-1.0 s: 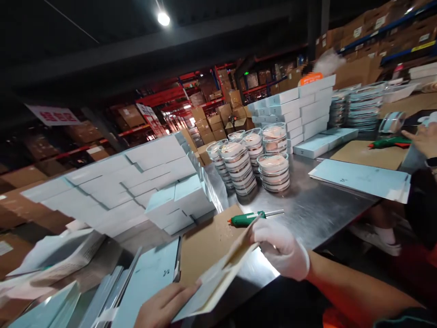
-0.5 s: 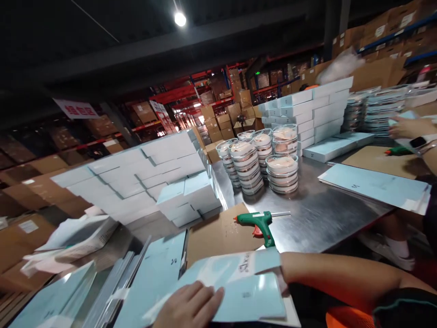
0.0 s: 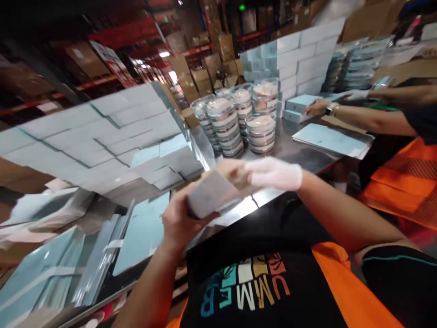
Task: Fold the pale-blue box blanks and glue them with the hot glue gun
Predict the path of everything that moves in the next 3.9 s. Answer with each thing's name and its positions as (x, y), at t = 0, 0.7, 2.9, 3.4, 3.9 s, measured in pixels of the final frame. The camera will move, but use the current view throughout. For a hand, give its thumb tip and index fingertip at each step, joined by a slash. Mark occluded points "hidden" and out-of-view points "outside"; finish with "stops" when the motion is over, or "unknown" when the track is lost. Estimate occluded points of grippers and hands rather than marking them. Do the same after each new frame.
pale-blue cardboard box: (215, 190) (244, 203) (194, 191) (191, 192) (194, 194)
green hot glue gun: hidden hidden (252, 166) (248, 162) (246, 159)
left hand: (215, 211)/(190, 189) (234, 223)/(202, 189) (183, 187)/(177, 179) (189, 193)/(179, 184) (182, 194)/(176, 186)
right hand: (257, 151)/(249, 149) (251, 212)/(255, 180) (235, 178)/(233, 174) unknown

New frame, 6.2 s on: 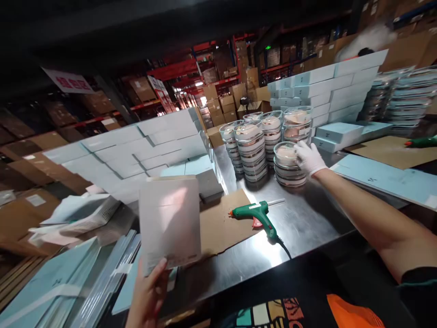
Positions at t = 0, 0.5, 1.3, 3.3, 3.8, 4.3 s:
pale-blue cardboard box: (170, 221) (214, 221) (244, 230) (219, 241) (219, 241) (213, 241)
green hot glue gun: (256, 215) (256, 215) hidden (256, 234) (260, 203) hidden
round glass containers with lids: (289, 153) (282, 152) (237, 226) hidden hidden hidden
left hand: (168, 252)/(157, 239) (204, 256)/(184, 235) (225, 263)/(211, 237) (210, 243)/(207, 228) (209, 243)/(204, 230) (193, 241)/(194, 229)
right hand: (297, 159)/(294, 156) (283, 147)/(282, 150) (231, 204)/(233, 206) (248, 243)/(249, 244) (249, 217)/(255, 220) unknown

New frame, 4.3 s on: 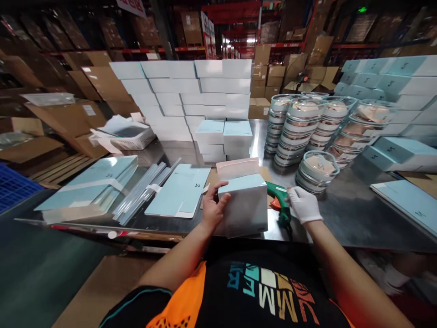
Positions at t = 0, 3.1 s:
pale-blue cardboard box: (243, 200) (202, 110)
left hand: (230, 192)/(227, 184) (197, 114)/(198, 120)

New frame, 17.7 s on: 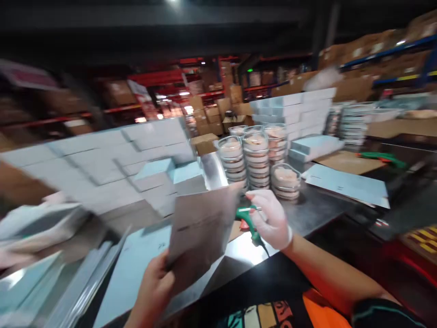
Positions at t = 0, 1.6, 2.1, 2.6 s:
pale-blue cardboard box: (201, 235) (221, 212) (219, 211) (212, 224)
left hand: (189, 254)/(192, 257) (213, 240)/(188, 214) (220, 244)/(173, 206) (211, 257)/(186, 227)

